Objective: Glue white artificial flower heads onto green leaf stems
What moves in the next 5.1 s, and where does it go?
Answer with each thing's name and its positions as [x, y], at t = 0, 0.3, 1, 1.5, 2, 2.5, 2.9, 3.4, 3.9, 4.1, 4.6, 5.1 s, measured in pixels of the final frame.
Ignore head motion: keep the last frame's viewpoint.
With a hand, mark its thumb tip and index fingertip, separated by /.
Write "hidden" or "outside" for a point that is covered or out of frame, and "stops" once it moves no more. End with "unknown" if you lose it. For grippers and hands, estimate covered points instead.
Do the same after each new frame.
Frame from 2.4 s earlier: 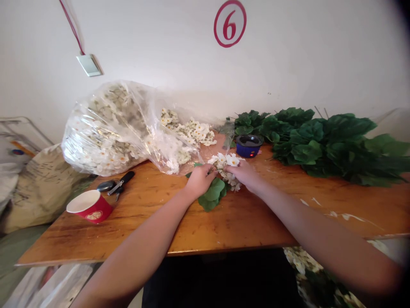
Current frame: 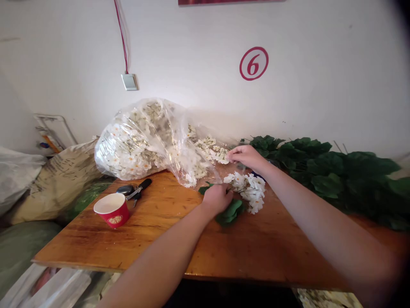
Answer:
green leaf stem with white flowers: [237, 197] [236, 201] [235, 203] [230, 204] [238, 194] [238, 196] [239, 196] [238, 196] [238, 199] stops
white artificial flower head: [224, 157] [228, 185] [229, 184] [224, 183] [256, 158] [270, 156] [270, 155] [278, 146] [250, 175] [247, 178] stops
left hand: [233, 192]/[230, 196] [232, 188]/[235, 184] [230, 188]/[234, 184] [225, 189]/[228, 186] [233, 187]/[228, 191] [231, 189]/[228, 194] [231, 189]/[228, 194] [229, 191]/[227, 195] [231, 193]/[229, 196] stops
right hand: [228, 158]/[229, 158] [241, 168]/[244, 174] [236, 171]/[236, 178] [228, 189]/[222, 180] [256, 158]/[255, 159] [267, 155]/[269, 157] [268, 154]/[270, 155] [277, 145]/[279, 144] [254, 177]/[254, 174] [252, 182]/[252, 179] stops

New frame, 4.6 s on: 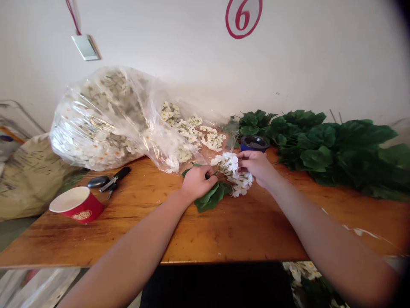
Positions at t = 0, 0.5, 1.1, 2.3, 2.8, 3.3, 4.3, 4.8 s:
green leaf stem with white flowers: [222, 184] [221, 184] [221, 184] [221, 183] [221, 183] [221, 181] [200, 139] [203, 141]
left hand: [213, 177]/[212, 180] [213, 176]/[212, 180] [214, 177]/[211, 181] [218, 177]/[214, 183] [217, 177]/[214, 183] [218, 174]/[215, 177] [192, 144]/[185, 142] [184, 146]/[188, 149]
right hand: [235, 164]/[235, 161] [236, 166]/[234, 161] [234, 165]/[232, 162] [225, 171]/[234, 174] [223, 171]/[233, 175] [231, 165]/[226, 159] [203, 191]/[204, 190] [203, 195]/[204, 192]

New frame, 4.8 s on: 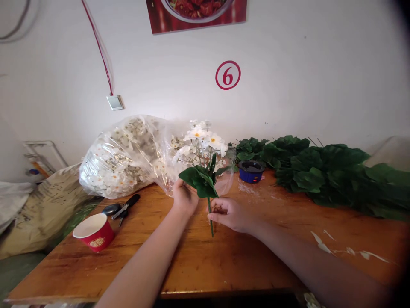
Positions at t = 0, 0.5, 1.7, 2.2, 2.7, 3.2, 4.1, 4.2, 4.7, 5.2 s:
green leaf stem with white flowers: [205, 169] [209, 163] [371, 175] hidden hidden hidden hidden hidden hidden hidden
left hand: [189, 174]/[193, 176] [196, 176]/[193, 176] [205, 179]/[202, 174] [213, 183]/[211, 177] [221, 190]/[218, 182] [223, 190]/[217, 182] [218, 186]/[213, 182] [219, 187]/[214, 182] [225, 201]/[219, 202] [224, 203]/[220, 202]
right hand: [207, 218]/[208, 215] [211, 209]/[215, 208] [298, 156]/[294, 145] [233, 179]/[231, 176] [226, 191]/[220, 187] [228, 192]/[225, 189] [245, 172]/[243, 175] [238, 179]/[236, 182] [228, 200]/[227, 201] [228, 202]/[228, 203]

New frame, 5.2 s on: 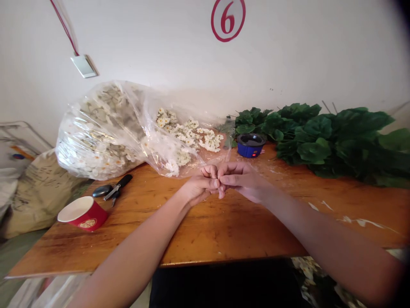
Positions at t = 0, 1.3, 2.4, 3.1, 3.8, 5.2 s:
left hand: [218, 182]/[214, 180] [214, 172]/[221, 178] [211, 165]/[218, 171] [212, 164]/[220, 167] [203, 160]/[214, 162] [204, 161]/[213, 165]
right hand: [221, 180]/[222, 182] [220, 186]/[215, 171] [223, 171]/[219, 171] [227, 166]/[225, 168] [230, 160]/[230, 163] [225, 171]/[220, 172]

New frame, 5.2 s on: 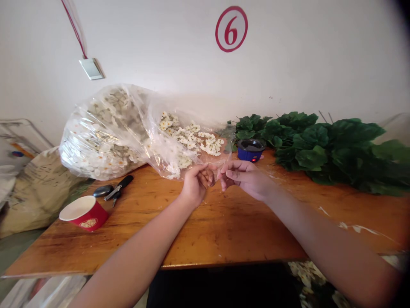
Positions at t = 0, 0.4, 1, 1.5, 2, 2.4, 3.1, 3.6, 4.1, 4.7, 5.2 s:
left hand: [207, 164]/[215, 168] [206, 164]/[214, 169] [209, 167]/[218, 171] [211, 168]/[220, 174] [211, 168]/[220, 173] [211, 168]/[220, 173] [213, 168]/[219, 175] stops
right hand: [228, 174]/[223, 175] [232, 169]/[235, 181] [238, 164]/[248, 173] [234, 164]/[243, 174] [236, 164]/[245, 175] [235, 164]/[242, 175] [233, 164]/[238, 174] [232, 163]/[239, 173] [231, 166]/[237, 174] [232, 162]/[237, 170] [226, 173]/[230, 177]

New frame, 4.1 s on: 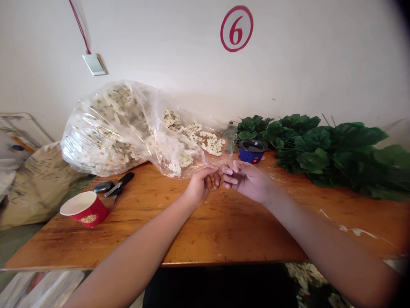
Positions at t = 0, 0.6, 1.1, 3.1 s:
right hand: [233, 166]/[239, 174] [234, 162]/[239, 170] [228, 172]/[231, 176] outside

